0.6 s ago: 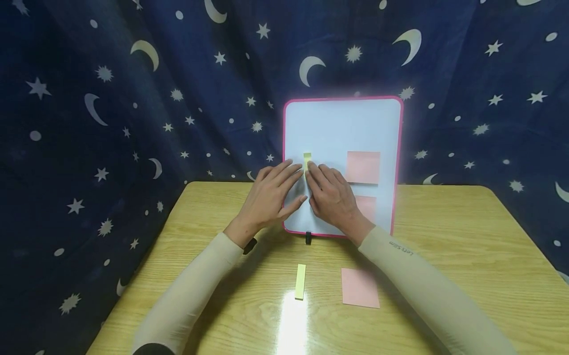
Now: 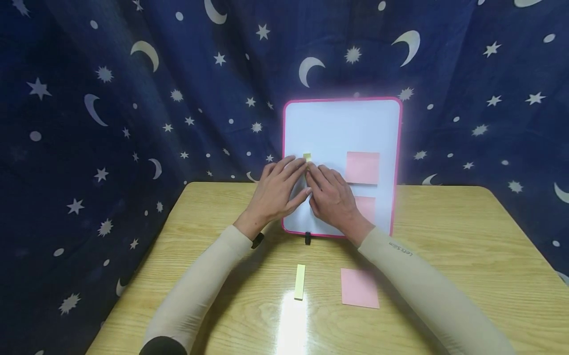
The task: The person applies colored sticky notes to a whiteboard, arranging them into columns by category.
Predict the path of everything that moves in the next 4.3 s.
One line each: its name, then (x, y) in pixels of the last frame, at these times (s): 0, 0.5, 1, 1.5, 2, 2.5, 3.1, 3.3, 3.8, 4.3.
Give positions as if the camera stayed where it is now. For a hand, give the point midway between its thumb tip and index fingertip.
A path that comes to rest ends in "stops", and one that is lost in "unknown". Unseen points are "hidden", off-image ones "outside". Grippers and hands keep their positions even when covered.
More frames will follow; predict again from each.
left hand: (309, 177) (312, 173) (315, 170) (313, 165) (310, 165) (311, 165) (307, 166) (306, 167) (305, 170) (301, 177)

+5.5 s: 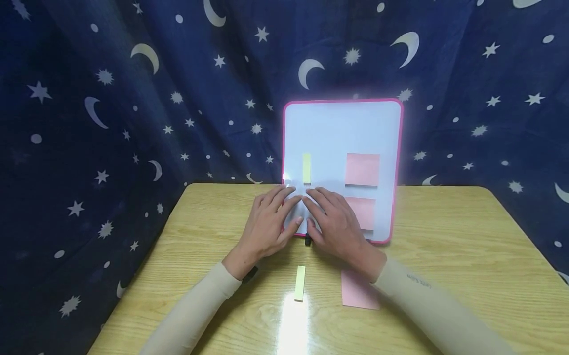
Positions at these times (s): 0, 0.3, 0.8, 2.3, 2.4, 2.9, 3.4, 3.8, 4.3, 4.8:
left hand: (302, 208) (302, 215) (301, 226) (299, 247) (299, 248) (300, 261) (300, 273) (300, 280) (299, 282) (298, 285)
right hand: (310, 208) (312, 213) (316, 219) (305, 249) (305, 251) (304, 259) (303, 269) (300, 278) (300, 288) (302, 292)

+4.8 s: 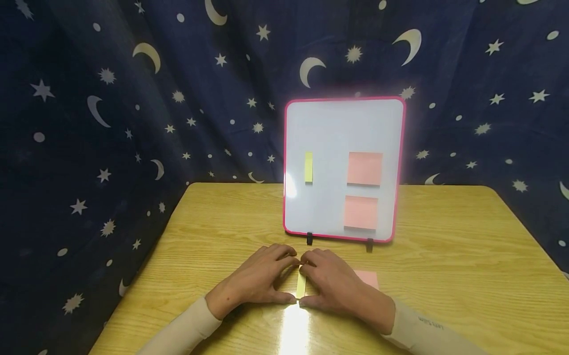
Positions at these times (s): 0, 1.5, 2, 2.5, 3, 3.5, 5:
left hand: (300, 284) (300, 284) (297, 284) (295, 292) (298, 301) (301, 305) (299, 306)
right hand: (303, 291) (308, 277) stops

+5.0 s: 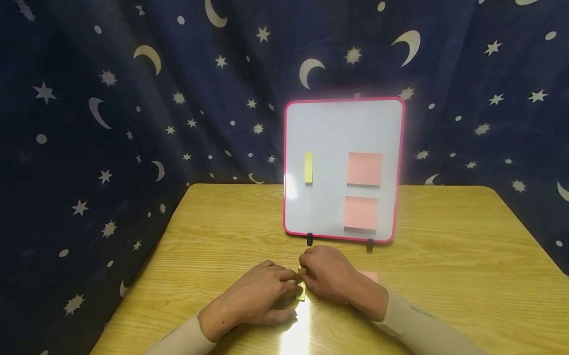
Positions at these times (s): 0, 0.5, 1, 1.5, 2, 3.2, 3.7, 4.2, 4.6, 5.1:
narrow yellow sticky note: (302, 277) (302, 277) (302, 274) (302, 273) (302, 271) (302, 266) (303, 264) (302, 257) (302, 248) (304, 231)
right hand: (311, 276) (311, 275) (311, 274) (312, 270) (310, 267) (313, 262) (312, 261) (310, 255) (310, 248) (312, 233)

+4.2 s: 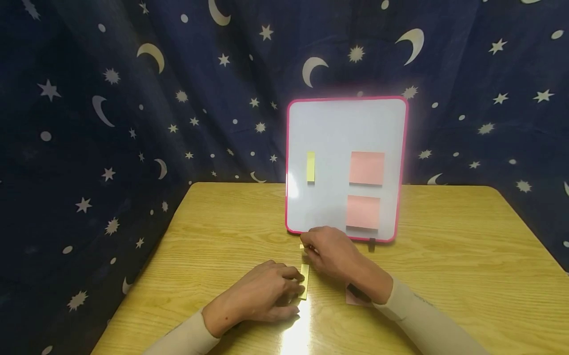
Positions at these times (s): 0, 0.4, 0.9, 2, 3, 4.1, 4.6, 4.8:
narrow yellow sticky note: (304, 255) (304, 246) (306, 230) (309, 218) (309, 212) stops
right hand: (312, 254) (312, 247) (314, 232) (317, 217) (315, 211) stops

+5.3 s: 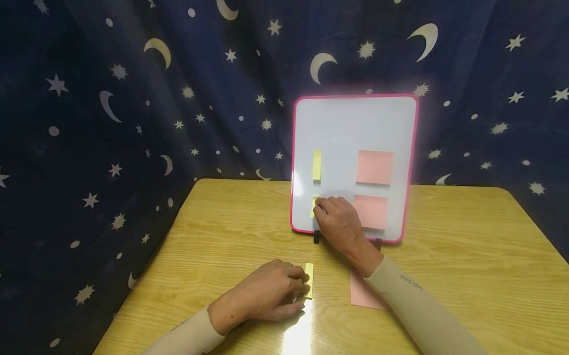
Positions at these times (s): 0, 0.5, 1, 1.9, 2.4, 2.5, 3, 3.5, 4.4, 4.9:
left hand: (304, 304) (305, 303) (305, 303) (305, 296) (304, 280) (303, 274) (303, 245) (307, 219) (315, 209) (311, 209)
right hand: (322, 209) (322, 209) (321, 212) (324, 216) (324, 220) stops

